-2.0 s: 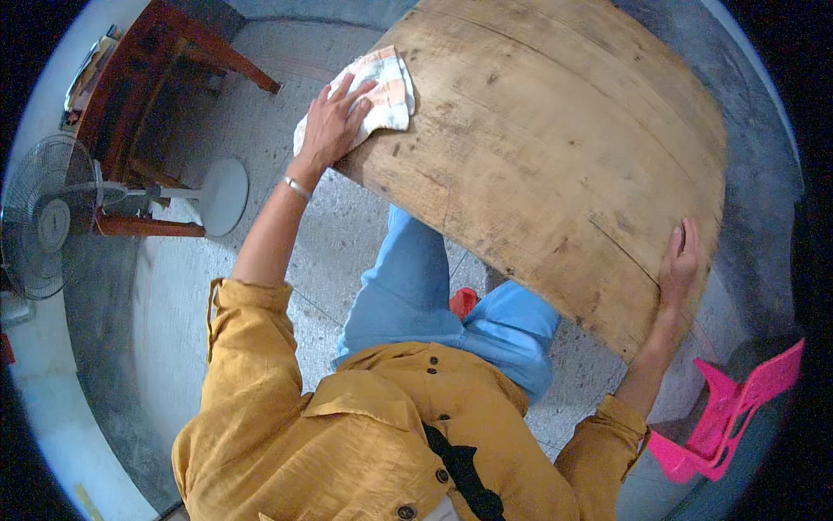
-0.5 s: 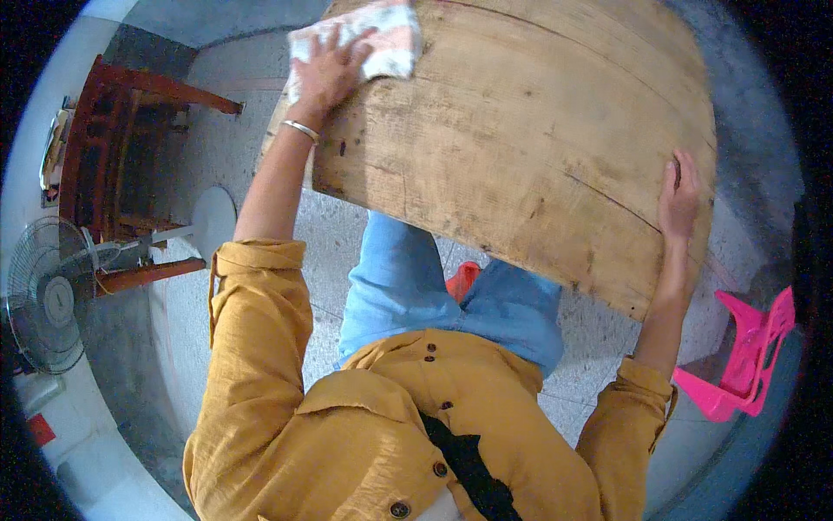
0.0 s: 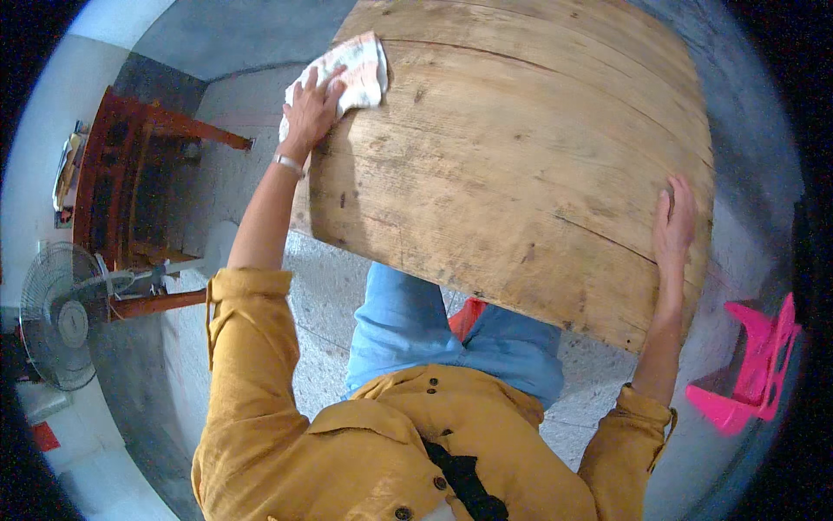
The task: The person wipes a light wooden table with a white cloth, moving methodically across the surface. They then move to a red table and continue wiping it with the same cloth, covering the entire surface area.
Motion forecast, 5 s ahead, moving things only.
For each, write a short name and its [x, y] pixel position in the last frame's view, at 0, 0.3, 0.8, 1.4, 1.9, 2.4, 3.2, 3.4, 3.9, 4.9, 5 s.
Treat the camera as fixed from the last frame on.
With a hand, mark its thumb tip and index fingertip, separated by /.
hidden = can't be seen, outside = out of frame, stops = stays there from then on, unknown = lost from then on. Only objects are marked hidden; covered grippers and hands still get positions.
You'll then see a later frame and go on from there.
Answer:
white cloth with peach stripes: [338, 81] [432, 71] [352, 177] [549, 274] [345, 213] [601, 297] [514, 165] [453, 209] [496, 212] [385, 97] [439, 125]
left hand: [342, 86]/[342, 68] [446, 75]/[452, 54] [357, 192]/[368, 166] [537, 320]/[574, 312] [335, 243]/[361, 233] [593, 338]/[627, 340] [531, 183]/[545, 156] [453, 222]/[472, 195] [498, 228]/[519, 204] [403, 107]/[401, 85] [449, 138]/[455, 111]

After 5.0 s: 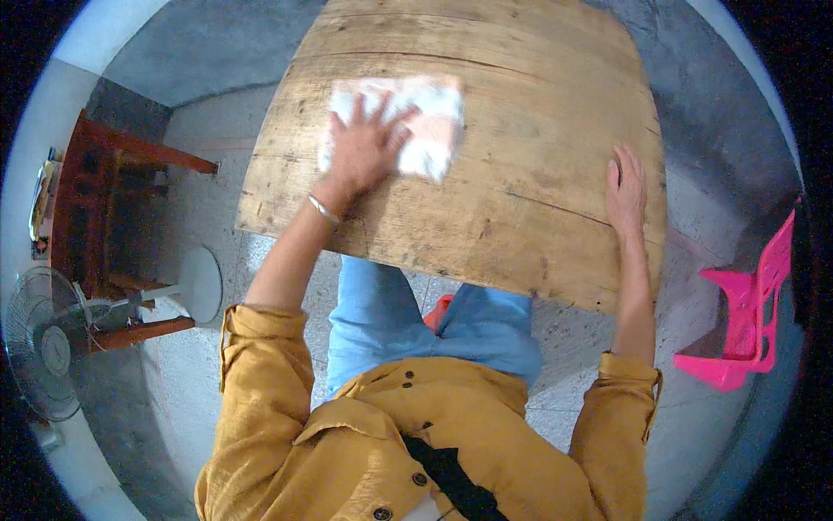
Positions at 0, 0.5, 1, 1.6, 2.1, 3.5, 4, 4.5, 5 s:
white cloth with peach stripes: [394, 126] [289, 129] [332, 119] [467, 156] [287, 156] [546, 155] [596, 212] [571, 249] [586, 198]
left hand: [404, 137]/[408, 113] [301, 134]/[296, 115] [344, 124]/[344, 103] [477, 175]/[492, 151] [302, 164]/[301, 141] [307, 128]/[287, 114] [304, 133]/[285, 117] stops
right hand: [614, 164]/[619, 146] [613, 162]/[619, 146] [614, 165]/[620, 148] [617, 167]/[620, 150] [616, 164]/[620, 147] [530, 153]/[538, 135] [581, 212]/[590, 192] [564, 259]/[572, 236] [583, 201]/[581, 176]

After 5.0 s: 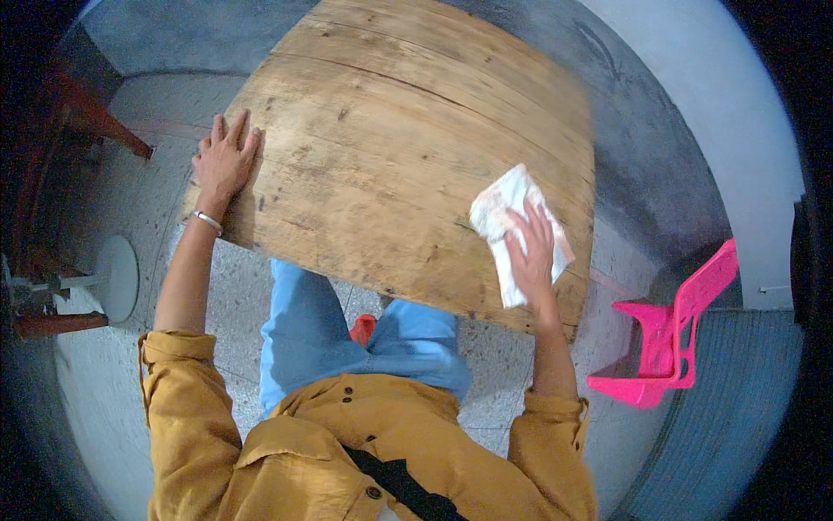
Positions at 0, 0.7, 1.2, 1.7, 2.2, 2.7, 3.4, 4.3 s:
white cloth with peach stripes: [521, 233] [528, 198] [517, 146] [503, 127] [455, 160] [362, 122] [482, 167] [450, 277]
right hand: [517, 236]/[518, 213] [521, 194]/[524, 175] [505, 143]/[510, 125] [488, 125]/[494, 110] [447, 160]/[448, 142] [349, 128]/[340, 108] [469, 165]/[472, 145] [447, 287]/[441, 262]

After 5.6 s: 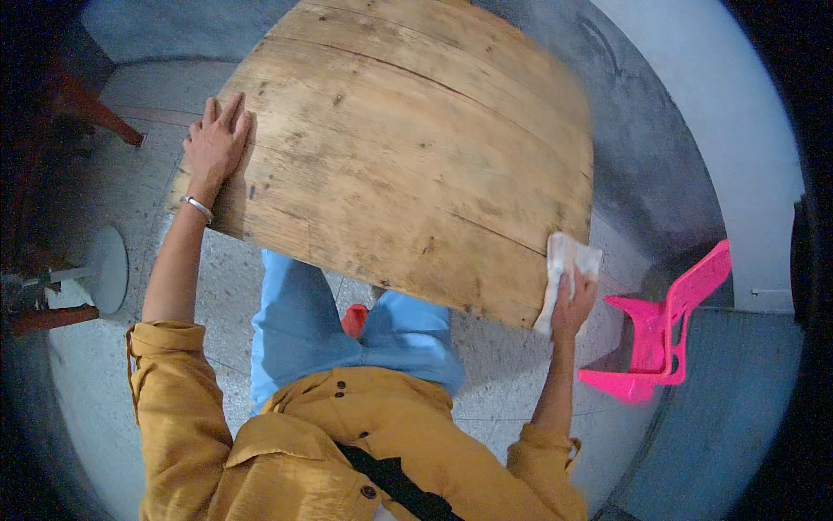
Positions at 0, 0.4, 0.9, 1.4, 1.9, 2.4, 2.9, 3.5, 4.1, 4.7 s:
white cloth with peach stripes: [568, 280] [394, 253] [519, 296] [388, 265] [277, 218] [328, 246] [264, 209] [237, 175] [393, 100] [437, 180]
left hand: [246, 116]/[238, 95] [249, 112]/[242, 92] [250, 113]/[242, 92] [248, 126]/[245, 97] [240, 130]/[242, 102] [232, 138]/[238, 112] [212, 141]/[214, 121] [156, 140]/[187, 126] [214, 137]/[212, 161] [211, 137]/[208, 162]
right hand: [563, 275]/[573, 262] [383, 267]/[383, 235] [507, 299]/[518, 277] [387, 294]/[359, 270] [265, 237]/[246, 217] [332, 268]/[301, 249] [255, 218]/[238, 203] [221, 192]/[208, 178] [371, 99]/[371, 83] [422, 184]/[415, 161]

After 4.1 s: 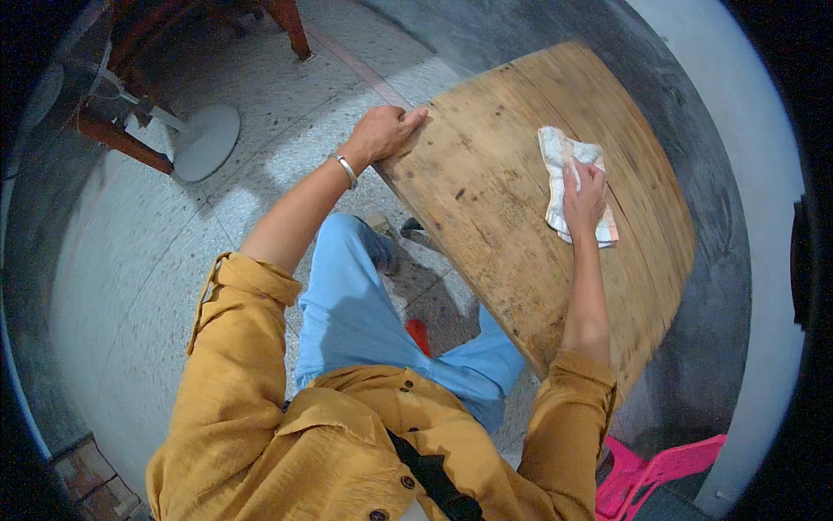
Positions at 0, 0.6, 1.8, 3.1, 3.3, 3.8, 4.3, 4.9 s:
white cloth with peach stripes: [577, 185] [578, 271] [591, 356] [604, 400] [631, 369] [599, 394] [571, 372] [518, 314]
left hand: [424, 113]/[400, 128] [419, 110]/[394, 127] [407, 105]/[387, 118] [391, 101]/[368, 117] [398, 101]/[375, 116] [394, 104]/[370, 116] [394, 100]/[373, 113] [404, 104]/[380, 118]
right hand: [562, 173]/[567, 159] [565, 266]/[571, 246] [585, 348]/[598, 334] [604, 394]/[617, 387] [632, 367]/[641, 358] [598, 387]/[608, 381] [565, 366]/[579, 357] [489, 320]/[502, 296]

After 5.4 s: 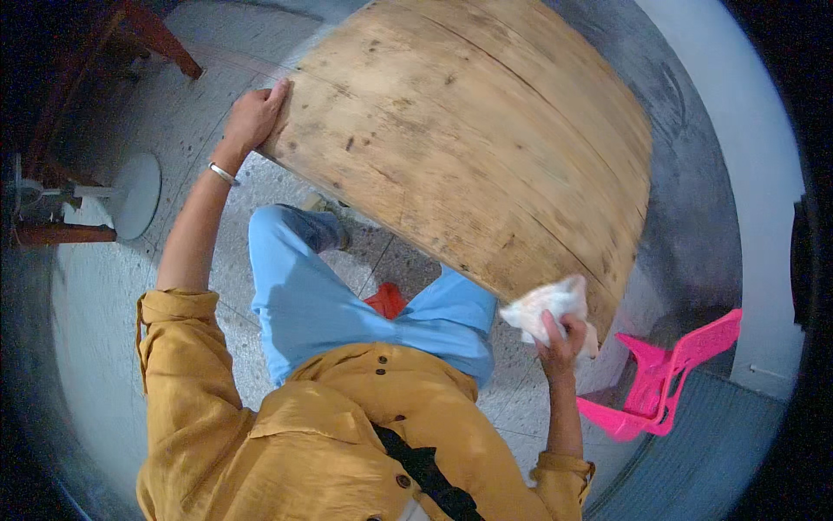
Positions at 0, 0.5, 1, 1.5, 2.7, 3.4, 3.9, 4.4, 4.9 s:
white cloth with peach stripes: [551, 314] [386, 196] [390, 195] [471, 179] [498, 143] [446, 34] [387, 118] [517, 102] [530, 217]
left hand: [287, 81]/[278, 104] [273, 83]/[278, 111] [251, 165]/[263, 165] [289, 411]/[292, 408] [262, 91]/[258, 79] [297, 84]/[287, 114] [293, 82]/[284, 111] stops
right hand: [534, 332]/[539, 312] [369, 208]/[341, 177] [373, 210]/[354, 181] [461, 166]/[455, 141] [479, 136]/[478, 111] [425, 20]/[427, 6] [369, 122]/[351, 103] [494, 87]/[496, 71] [515, 210]/[512, 184]

